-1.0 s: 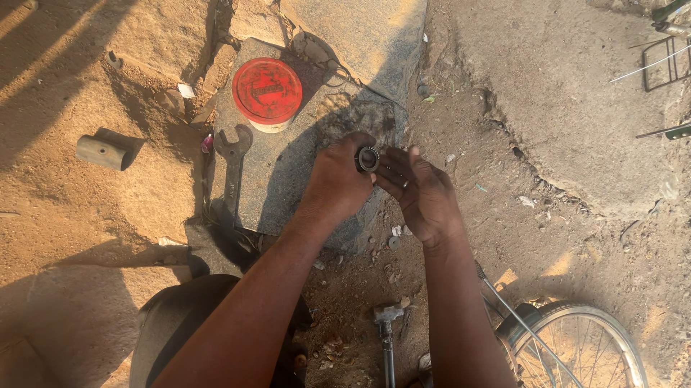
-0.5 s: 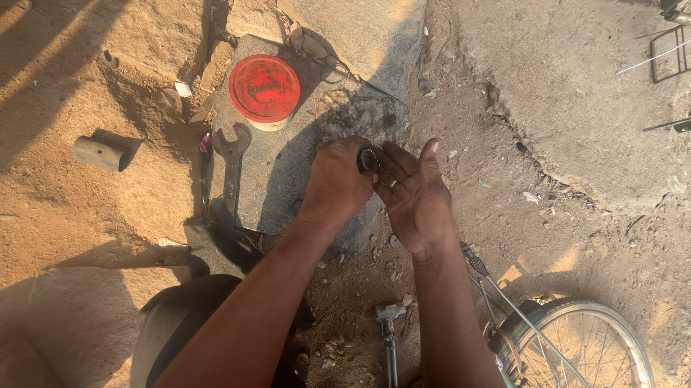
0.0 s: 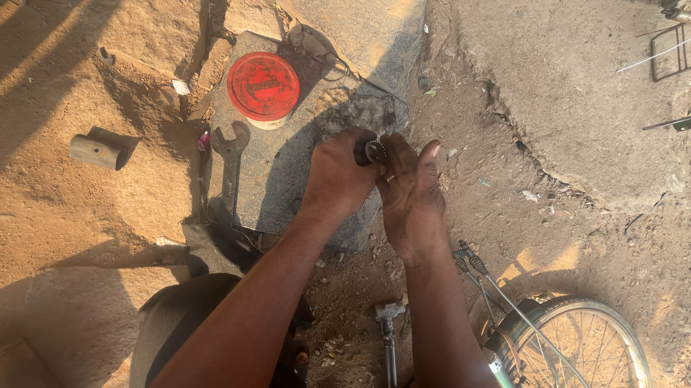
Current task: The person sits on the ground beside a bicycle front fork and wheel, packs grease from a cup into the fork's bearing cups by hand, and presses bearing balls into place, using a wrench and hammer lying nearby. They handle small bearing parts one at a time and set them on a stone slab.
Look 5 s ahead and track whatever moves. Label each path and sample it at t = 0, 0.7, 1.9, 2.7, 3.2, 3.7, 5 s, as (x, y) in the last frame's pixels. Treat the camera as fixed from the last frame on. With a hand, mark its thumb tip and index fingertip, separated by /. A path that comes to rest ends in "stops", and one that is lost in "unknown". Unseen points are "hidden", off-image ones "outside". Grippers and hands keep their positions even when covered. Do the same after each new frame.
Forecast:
dark metal tube with ball-lined bearing cup: (373, 152) (343, 111) (363, 114) (377, 154) (372, 157) (374, 138) (341, 127)
left hand: (382, 167)/(375, 137) (360, 125)/(343, 96) (373, 130)/(359, 97) (375, 161)/(378, 135) (376, 170)/(369, 144) (380, 157)/(371, 123) (344, 99)/(339, 109)
right hand: (442, 151)/(390, 139) (394, 144)/(394, 135) (361, 140)/(372, 134) (415, 160)/(401, 152) (451, 148)/(392, 143) (439, 154)/(402, 142) (402, 174)/(394, 189)

